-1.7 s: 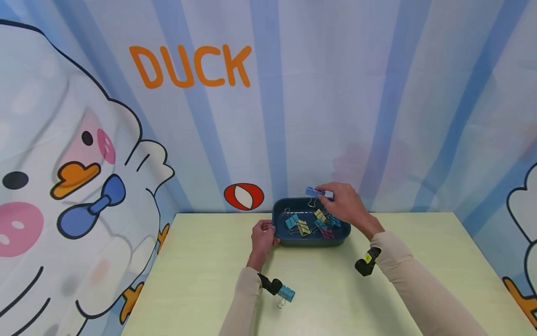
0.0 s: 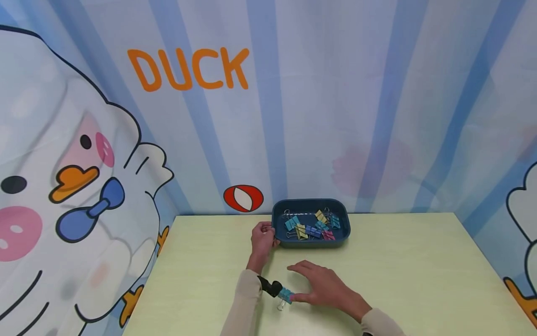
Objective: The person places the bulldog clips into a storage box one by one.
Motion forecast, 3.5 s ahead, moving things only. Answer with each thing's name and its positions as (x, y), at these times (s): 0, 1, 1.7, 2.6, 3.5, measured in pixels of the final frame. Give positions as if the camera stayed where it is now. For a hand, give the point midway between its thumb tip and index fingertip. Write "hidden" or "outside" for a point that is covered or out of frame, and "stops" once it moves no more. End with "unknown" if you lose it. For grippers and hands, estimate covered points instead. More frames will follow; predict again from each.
teal bulldog clip: (285, 296) (290, 292) (300, 269) (313, 204) hidden
right hand: (287, 274) (285, 282) (294, 259) (307, 202) unknown

